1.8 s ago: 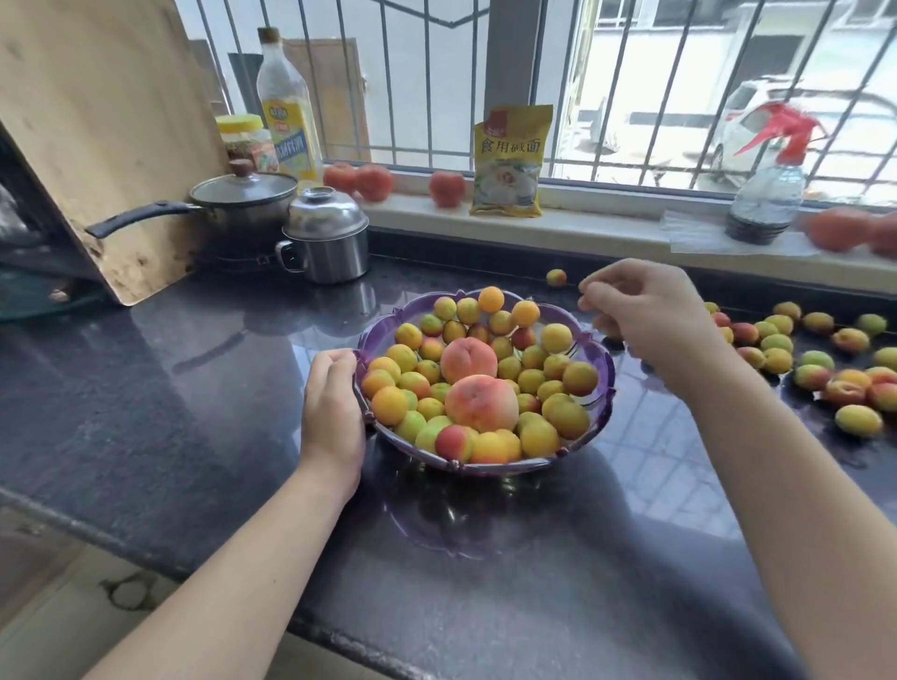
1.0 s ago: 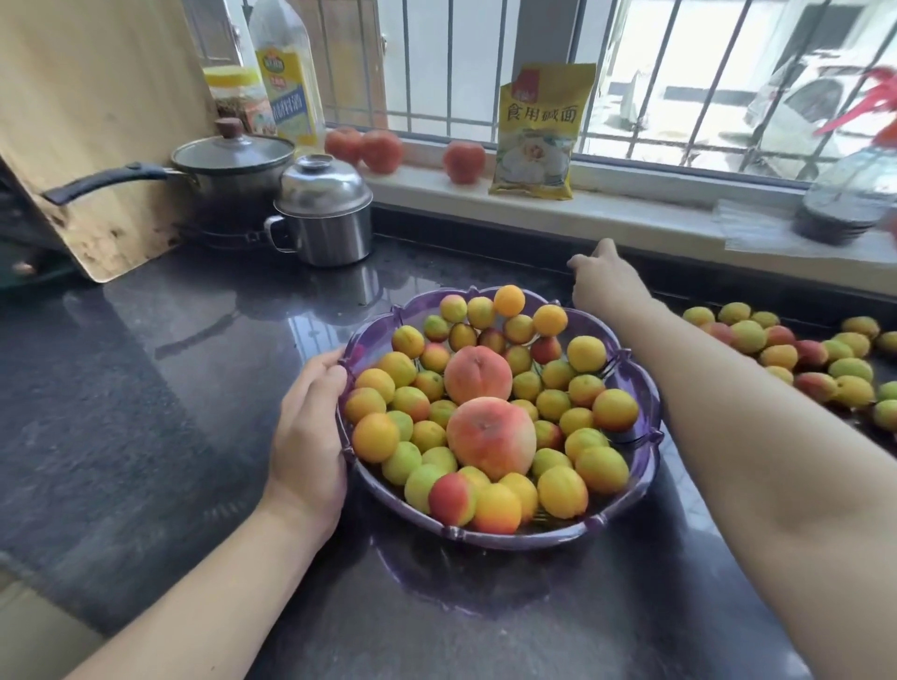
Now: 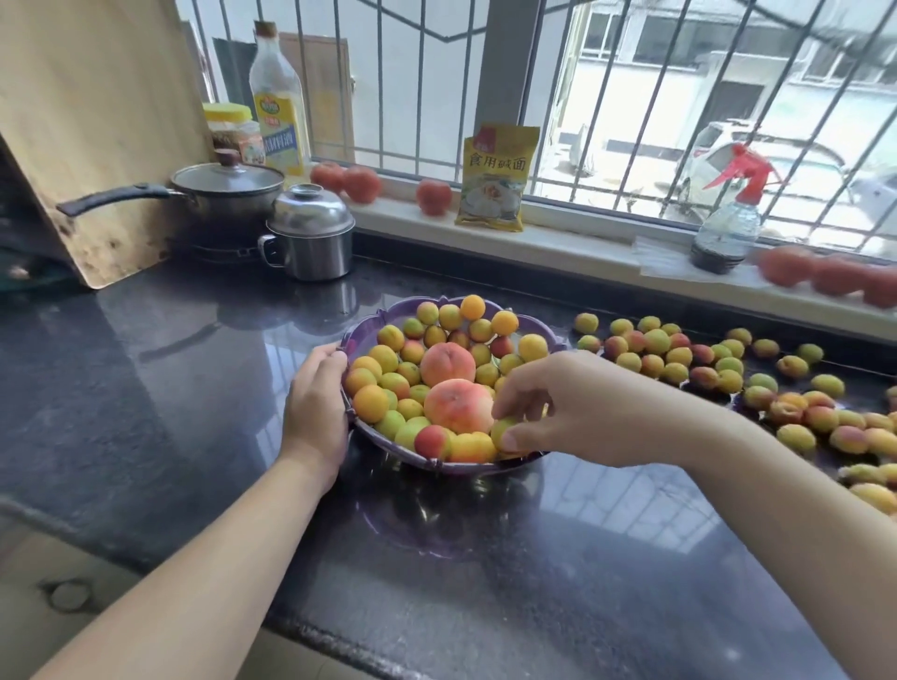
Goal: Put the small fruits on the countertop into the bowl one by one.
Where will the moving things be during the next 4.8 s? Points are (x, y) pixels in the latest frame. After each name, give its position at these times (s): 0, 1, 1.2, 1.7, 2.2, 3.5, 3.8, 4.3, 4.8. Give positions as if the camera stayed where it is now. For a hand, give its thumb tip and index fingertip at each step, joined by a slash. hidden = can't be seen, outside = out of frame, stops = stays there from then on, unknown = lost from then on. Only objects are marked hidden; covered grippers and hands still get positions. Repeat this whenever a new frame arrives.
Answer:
yellow-green apricot: (506, 433) (519, 458) stops
small yellow-green apricot: (628, 363) (628, 363) (628, 363) (634, 357) (558, 319) (506, 390) stops
red-orange apricot: (652, 365) (652, 365) (652, 365) (652, 365) (652, 365) (652, 365) (652, 365) (646, 369) (599, 317)
left hand: (342, 352)/(370, 352) (341, 355)/(368, 349) (342, 356)/(370, 349) (339, 356)/(368, 351) (351, 364)/(380, 352) (354, 354)/(382, 358) (355, 358)/(381, 373) (355, 358)/(373, 381) (352, 355)/(367, 379)
right hand: (497, 434)/(491, 419) (650, 367)/(651, 357) (614, 363)/(639, 363) (619, 362)/(638, 347) (548, 336)/(540, 304) (664, 325)/(650, 318) (651, 365)/(655, 345) (631, 370)/(644, 364) (592, 300)/(569, 300)

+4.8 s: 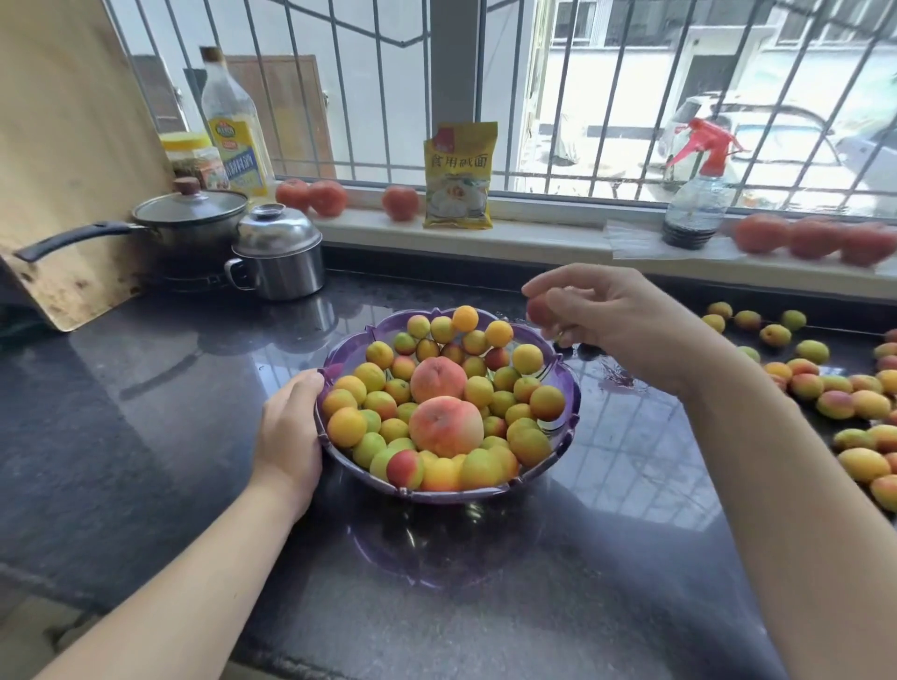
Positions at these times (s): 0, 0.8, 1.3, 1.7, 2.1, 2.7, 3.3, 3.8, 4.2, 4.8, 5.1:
red-orange apricot: (541, 310) (491, 405) stops
blushed yellow-green apricot: (561, 314) (561, 314) (561, 314) (559, 311) (550, 284) (503, 305) (406, 389) stops
right hand: (546, 291)/(524, 294) (478, 406)/(489, 393) (595, 272)/(596, 280) (563, 299)/(564, 293) (542, 289)/(551, 278) (518, 315)/(490, 289) (418, 374)/(378, 381) (407, 379)/(396, 376) (555, 281)/(540, 282) (560, 340)/(559, 311) (568, 334)/(562, 320)

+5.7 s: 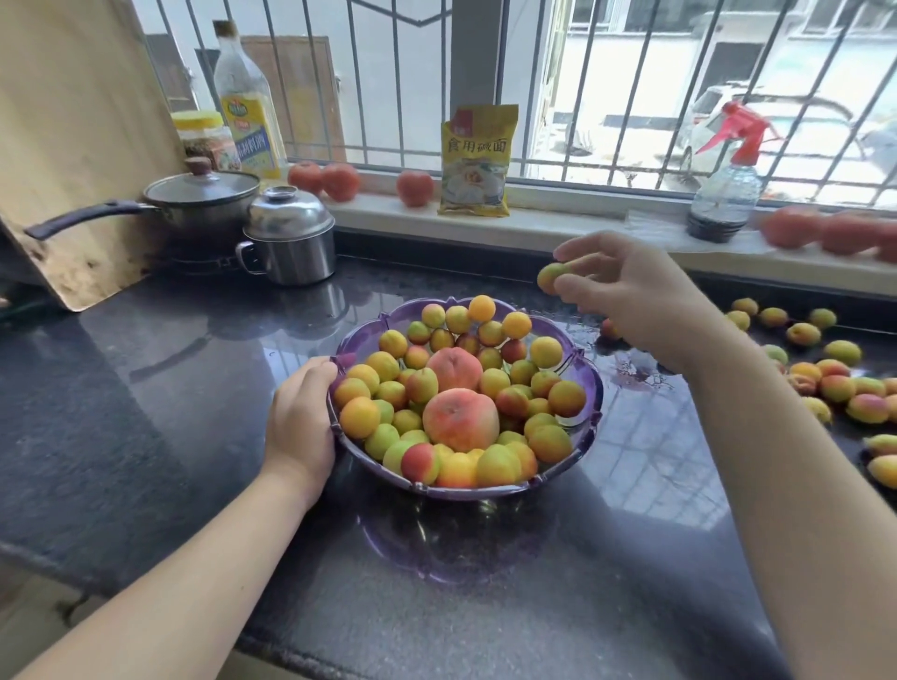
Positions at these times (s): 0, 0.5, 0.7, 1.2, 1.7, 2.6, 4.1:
green and red apricot: (552, 278) (508, 344) (505, 348) (497, 359) stops
red and yellow apricot: (610, 328) (610, 328) (610, 328) (610, 328) (610, 328) (626, 316) (406, 412)
right hand: (557, 282)/(557, 260) (490, 345)/(490, 344) (501, 339)/(494, 345) (583, 266)/(572, 268) (601, 331)/(617, 321) (605, 327)/(606, 308) (569, 281)/(558, 280)

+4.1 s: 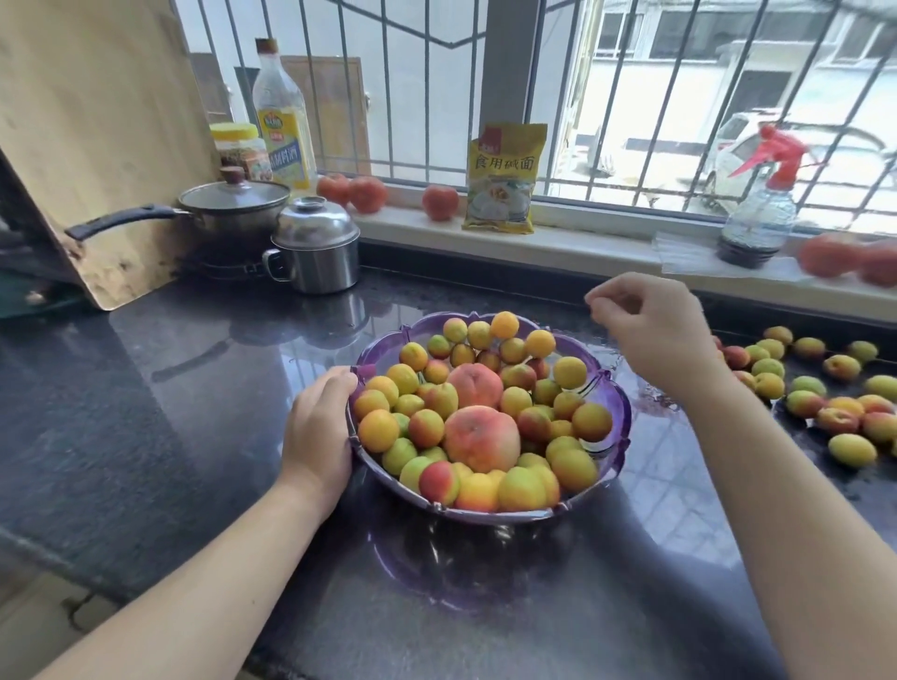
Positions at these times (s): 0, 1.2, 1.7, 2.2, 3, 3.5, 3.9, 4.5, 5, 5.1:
orange-red apricot: hidden (648, 350) (550, 323) (444, 442) (452, 444) stops
small yellow apricot: (642, 331) (642, 331) (642, 331) (642, 331) (642, 331) (642, 331) (640, 323) (639, 311) (505, 330) (502, 333)
right hand: (597, 300)/(585, 299) (634, 355)/(635, 331) (544, 332)/(524, 304) (447, 443)/(429, 420) (548, 315)/(532, 302) (667, 363)/(661, 337) (631, 341)/(631, 323) (621, 317)/(639, 298) (495, 337)/(483, 318) (489, 348)/(471, 332)

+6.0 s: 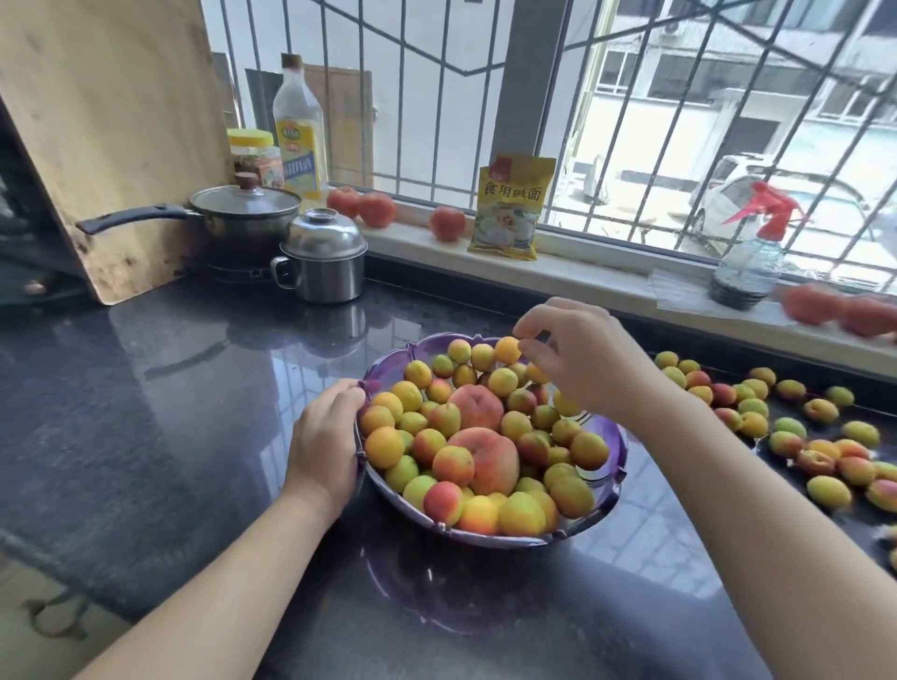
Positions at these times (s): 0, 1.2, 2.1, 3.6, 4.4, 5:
small yellow apricot: hidden (690, 398) (489, 374) (560, 386) stops
yellow-green apricot: (828, 492) (828, 492) (828, 492) hidden (782, 462) (543, 378)
left hand: (353, 390)/(382, 401) (372, 381)/(389, 406) (368, 387)/(384, 428) (456, 404)/(472, 431) (459, 404)/(463, 431) (454, 408)/(468, 439)
right hand: (522, 337)/(516, 334) (679, 397)/(679, 383) (492, 370)/(479, 360) outside/(883, 498) (738, 457)/(754, 432) (525, 384)/(521, 360)

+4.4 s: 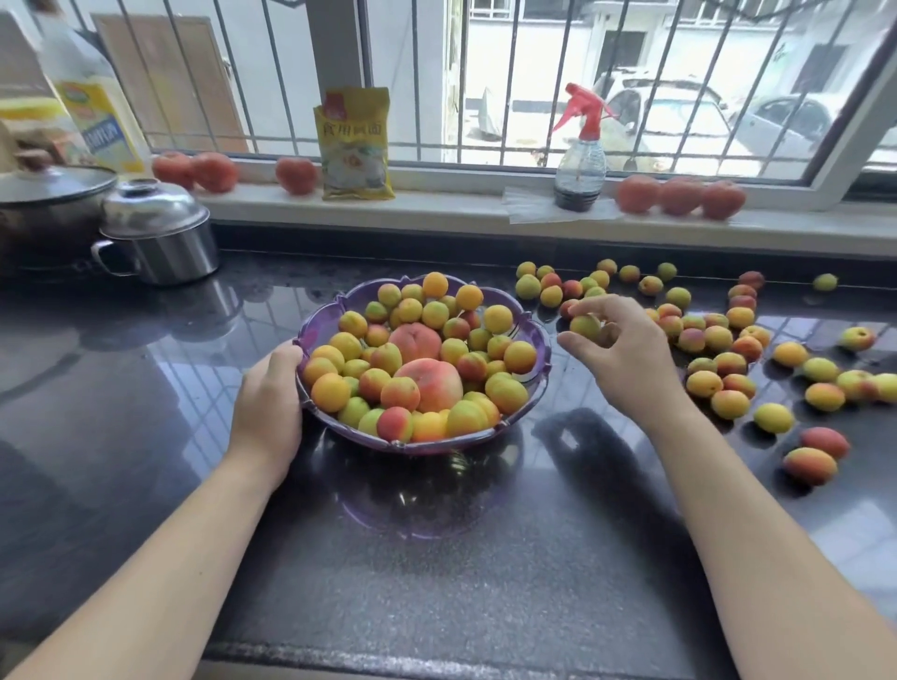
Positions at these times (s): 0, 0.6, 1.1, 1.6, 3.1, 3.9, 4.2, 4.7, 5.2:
yellow-green apricot: (584, 328) (374, 302) (374, 322) stops
red and yellow-green apricot: (634, 328) (634, 328) (634, 328) hidden (414, 273) (362, 337) stops
right hand: (559, 335)/(570, 311) (364, 313)/(359, 292) (366, 311)/(373, 301) (577, 317)/(564, 312) (412, 277)/(397, 259) (367, 321)/(359, 326) (365, 317)/(356, 321) (618, 317)/(606, 309) (559, 306)/(575, 298)

